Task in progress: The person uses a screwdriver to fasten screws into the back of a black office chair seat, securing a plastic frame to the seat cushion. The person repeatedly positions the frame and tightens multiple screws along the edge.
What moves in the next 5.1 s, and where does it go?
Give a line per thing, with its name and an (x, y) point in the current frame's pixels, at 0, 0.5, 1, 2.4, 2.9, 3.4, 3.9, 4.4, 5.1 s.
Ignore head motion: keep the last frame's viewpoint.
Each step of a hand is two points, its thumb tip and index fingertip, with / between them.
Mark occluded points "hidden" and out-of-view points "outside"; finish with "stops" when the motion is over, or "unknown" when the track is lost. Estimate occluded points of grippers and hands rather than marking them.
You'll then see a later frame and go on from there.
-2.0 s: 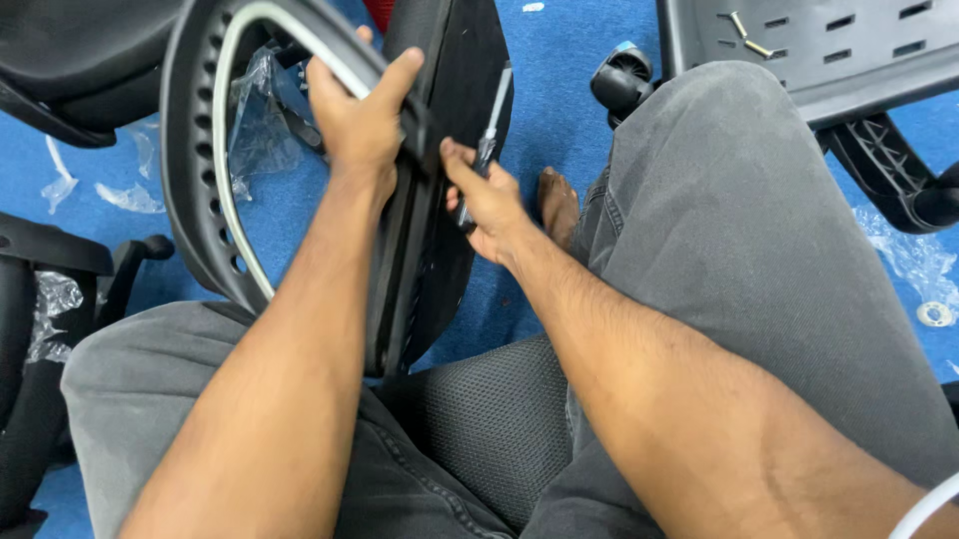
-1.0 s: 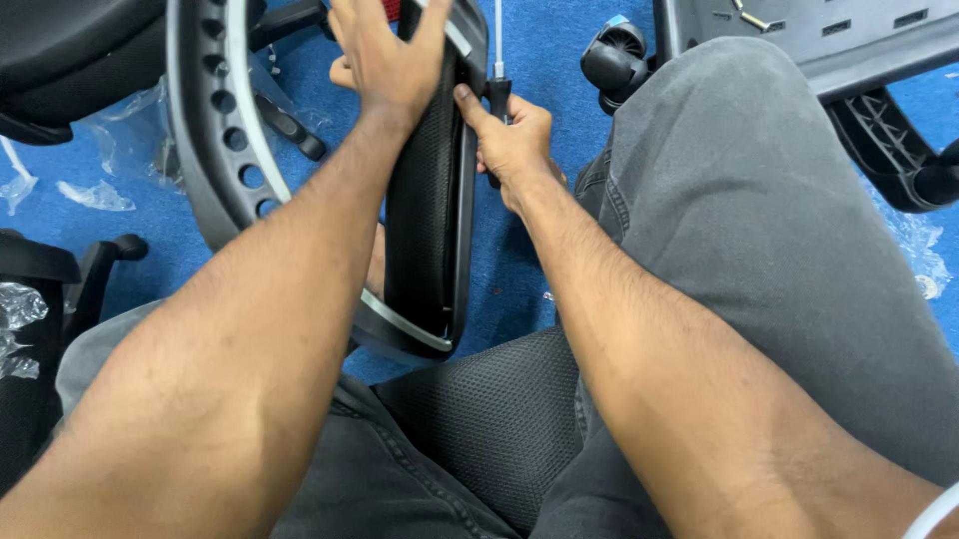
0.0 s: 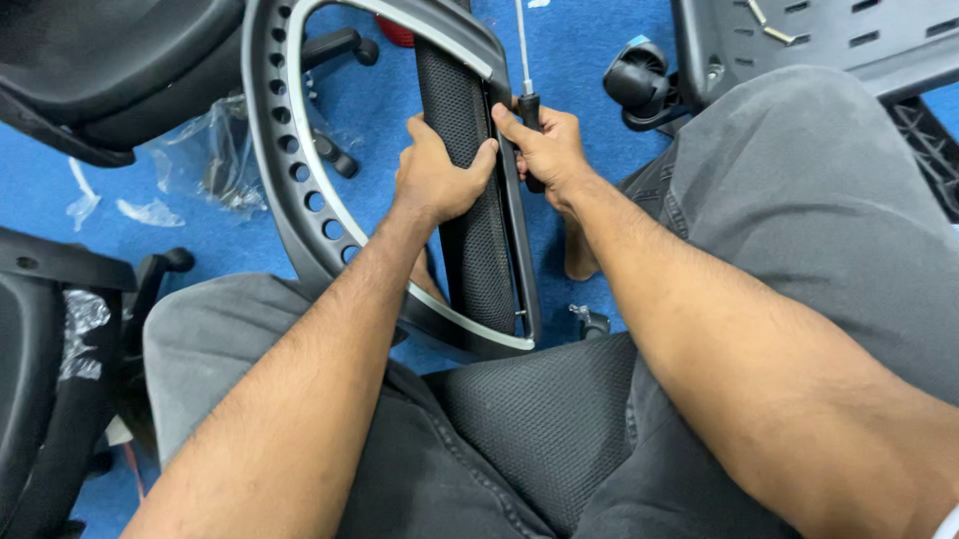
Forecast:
black loop armrest frame with silver trim: (367, 165) (342, 176) (344, 174) (343, 174) (355, 175) (352, 175) (351, 172) stops
black chair seat cushion: (468, 172) (429, 182) (426, 183) (439, 192) (446, 193) (443, 190) (440, 182) (436, 172) (423, 141)
black-handled screwdriver: (529, 97) (509, 94) (502, 102) (492, 91) (498, 84) (492, 85) (482, 83) (532, 192) (527, 236)
left hand: (494, 146)/(421, 113) (464, 153)/(387, 148) (455, 156)/(382, 150) (465, 139)/(407, 136) (451, 121)/(403, 117) (491, 187)/(405, 131) (494, 152)/(399, 137) (480, 160)/(384, 121) (477, 166)/(360, 121)
right hand: (499, 109)/(497, 115) (475, 104)/(471, 111) (468, 116)/(464, 112) (456, 105)/(456, 96) (458, 99)/(462, 85) (450, 102)/(456, 85) (457, 109)/(452, 80) (505, 219)/(512, 229) (502, 280)/(508, 286)

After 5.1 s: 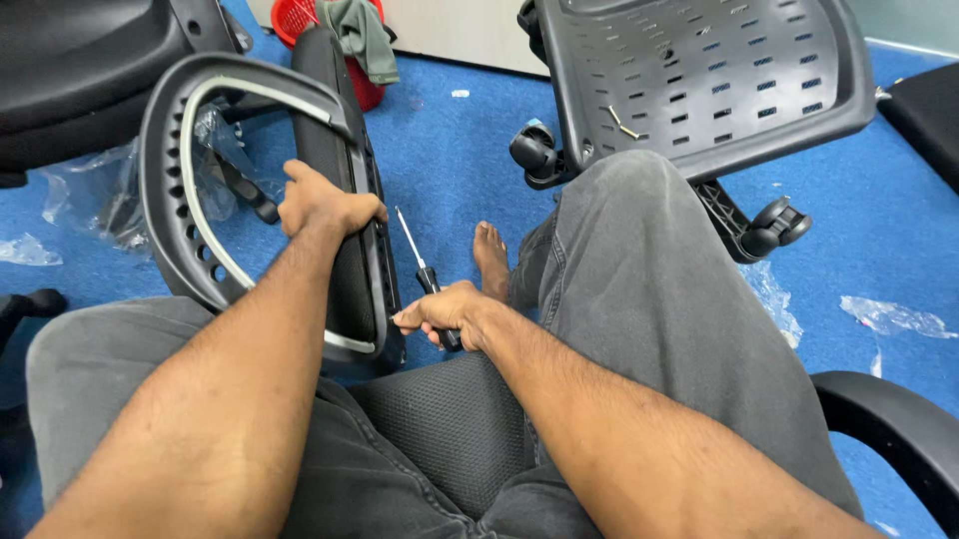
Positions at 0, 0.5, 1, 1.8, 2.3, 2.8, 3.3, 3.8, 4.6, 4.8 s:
black-handled screwdriver: (426, 277) (421, 282) (409, 304) (420, 298) (418, 287) (423, 281) (416, 280) (408, 277) (418, 269) (416, 267)
left hand: (385, 215)/(280, 166) (372, 216)/(280, 184) (369, 208)/(282, 181) (368, 199)/(287, 174) (378, 208)/(278, 196) (361, 184)/(289, 210) (350, 182)/(288, 209) (350, 178)/(293, 208) (367, 186)/(282, 215) (381, 213)/(277, 211)
right hand: (401, 315)/(406, 320) (387, 317)/(399, 318) (381, 305)/(397, 321) (380, 293)/(406, 302) (381, 283)/(404, 296) (391, 275)/(409, 288) (392, 272)/(407, 285) (391, 276)/(406, 286) (371, 286)/(391, 308) (370, 286)/(394, 305)

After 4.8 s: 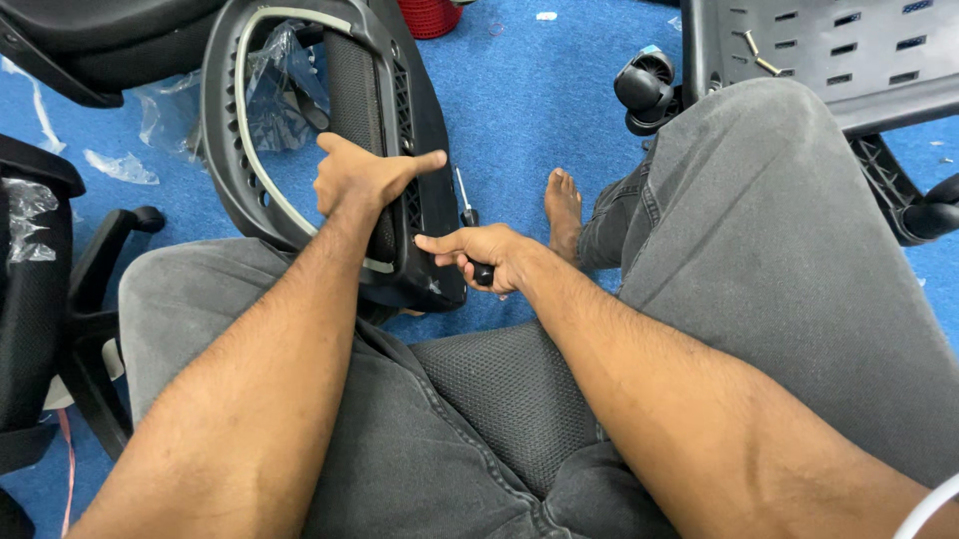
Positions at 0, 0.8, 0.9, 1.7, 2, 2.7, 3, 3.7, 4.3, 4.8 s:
black loop armrest frame with silver trim: (315, 142) (347, 133) (346, 113) (363, 155) (376, 145) (352, 111) (335, 107) (337, 100) (314, 86) (308, 90)
black chair seat cushion: (393, 138) (432, 157) (437, 156) (439, 201) (447, 203) (434, 188) (422, 187) (438, 175) (433, 170) (432, 166)
black-handled screwdriver: (470, 222) (489, 216) (506, 216) (500, 160) (508, 149) (495, 152) (495, 149) (493, 142) (487, 132) (486, 146)
left hand: (437, 161)/(328, 153) (425, 201)/(354, 133) (407, 208)/(344, 125) (369, 265)/(342, 165) (386, 264)/(362, 177) (412, 203)/(378, 115) (381, 197)/(348, 112) (431, 171)/(374, 114) (422, 162)/(368, 119) (416, 158)/(372, 127)
right hand: (421, 239)/(444, 262) (444, 240)/(466, 240) (461, 229)/(478, 238) (449, 157)/(463, 179) (457, 157)/(475, 164) (459, 157)/(465, 165) (463, 157)/(467, 169) (449, 162)/(461, 158) (494, 137)/(514, 147) (485, 150)/(500, 151)

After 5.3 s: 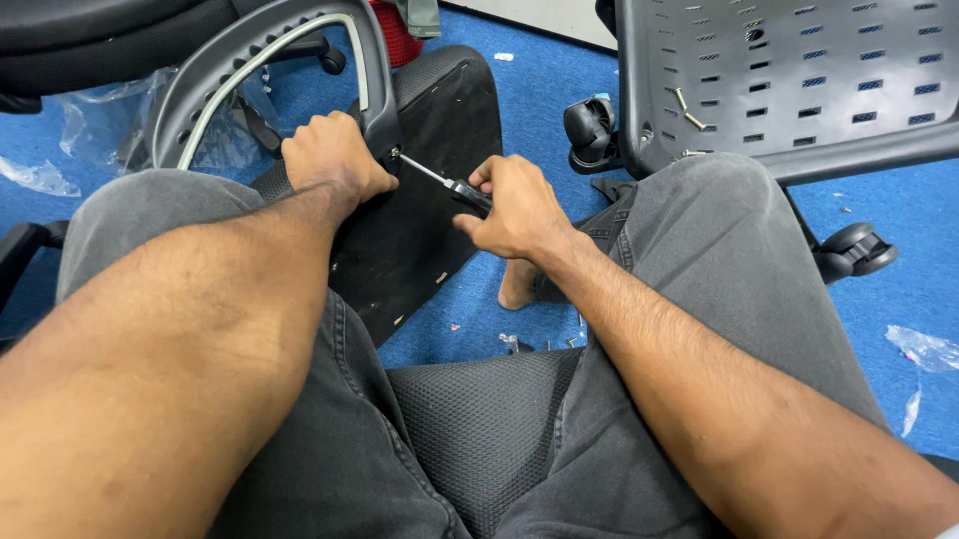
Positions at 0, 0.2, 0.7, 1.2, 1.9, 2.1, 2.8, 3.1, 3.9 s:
right hand: (459, 216)/(473, 186) (479, 201)/(484, 180) (461, 202)/(466, 216) (467, 203)/(478, 212) (469, 191)/(472, 214) (470, 200)/(478, 220) (471, 197)/(483, 197) (463, 200)/(460, 210) (465, 204)/(477, 206)

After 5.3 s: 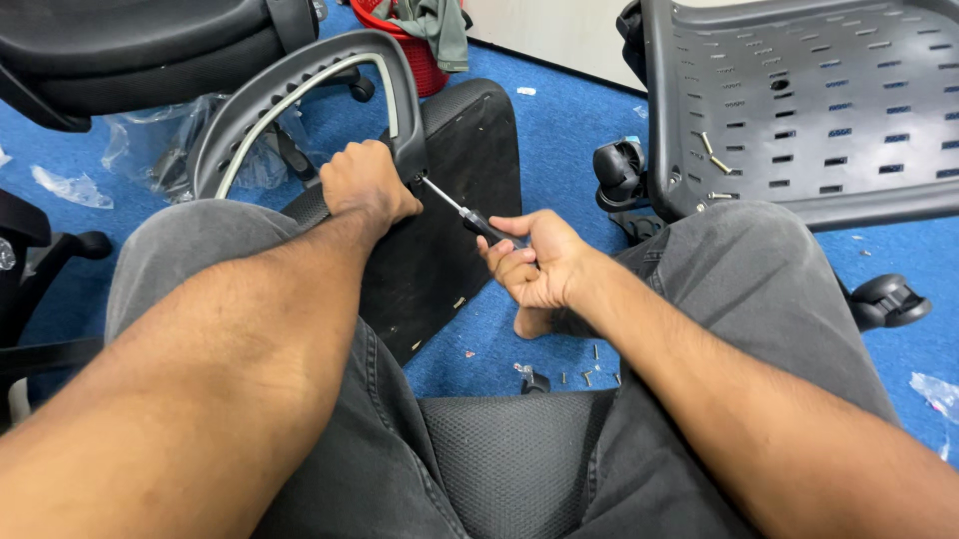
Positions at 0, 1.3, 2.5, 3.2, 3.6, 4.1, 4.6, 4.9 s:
black loop armrest frame with silver trim: (309, 135) (302, 141) (307, 136) (309, 142) (306, 144) (322, 183) (346, 206) (355, 202)
black chair seat cushion: (429, 220) (408, 229) (415, 223) (413, 226) (412, 231) (408, 261) (412, 293) (421, 292)
black-handled screwdriver: (474, 220) (462, 214) (468, 208) (464, 214) (486, 212) (471, 260) (468, 295) (480, 286)
left hand: (415, 208)/(376, 174) (407, 207)/(367, 172) (407, 204)/(372, 175) (408, 205)/(363, 175) (415, 208)/(347, 143) (348, 277)/(336, 181) (368, 328)/(303, 233) (413, 291)/(337, 246)
right hand: (489, 224)/(490, 240) (468, 218)/(465, 234) (482, 201)/(475, 222) (477, 210)/(470, 231) (487, 206)/(489, 229) (467, 251)/(472, 274) (458, 284)/(468, 308) (461, 278)/(476, 301)

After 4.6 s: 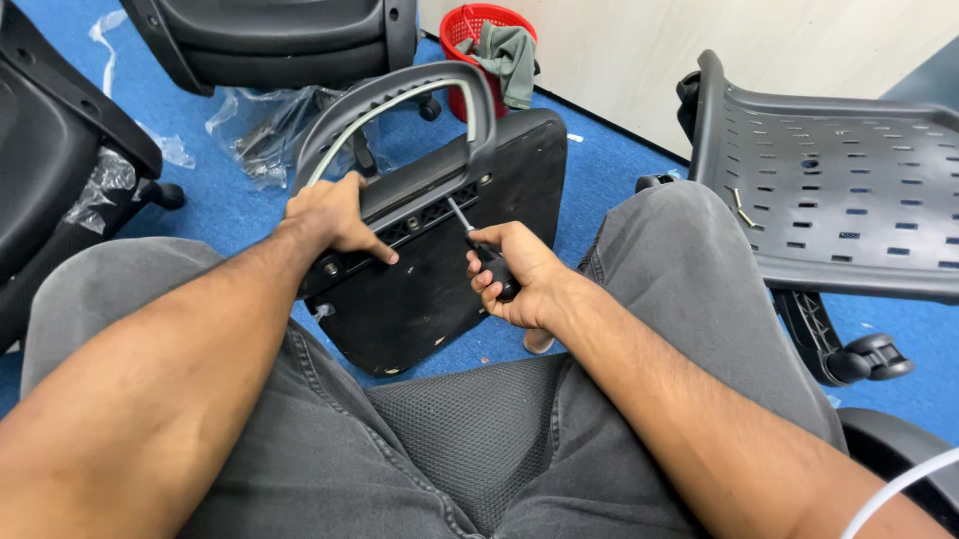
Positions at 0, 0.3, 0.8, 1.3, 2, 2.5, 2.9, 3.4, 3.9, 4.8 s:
black loop armrest frame with silver trim: (397, 165) (406, 159) (397, 161) (394, 151) (389, 156) (408, 146) (442, 128) (449, 121) (471, 126) (463, 104)
black chair seat cushion: (435, 247) (442, 243) (459, 228) (457, 220) (456, 223) (467, 219) (488, 213) (492, 205) (505, 207) (501, 200)
black-handled screwdriver: (479, 244) (490, 235) (528, 282) (482, 274) (475, 277) (503, 263) (536, 249) (569, 256) (585, 259) (591, 237)
left hand: (394, 264)/(358, 182) (436, 237)/(383, 194) (457, 221)/(406, 174) (442, 218)/(401, 170) (436, 223)/(389, 177) (458, 208)/(412, 159) (494, 192)/(453, 134) (524, 178)/(468, 128) (466, 119)/(382, 145) (445, 121)/(402, 135)
right hand: (473, 234)/(477, 254) (476, 227)/(485, 246) (544, 283)/(547, 294) (492, 278)/(495, 286) (486, 284)/(490, 278) (510, 268)/(517, 270) (547, 253)/(546, 274) (587, 252)/(584, 285) (604, 258)/(598, 294) (605, 244)/(595, 259)

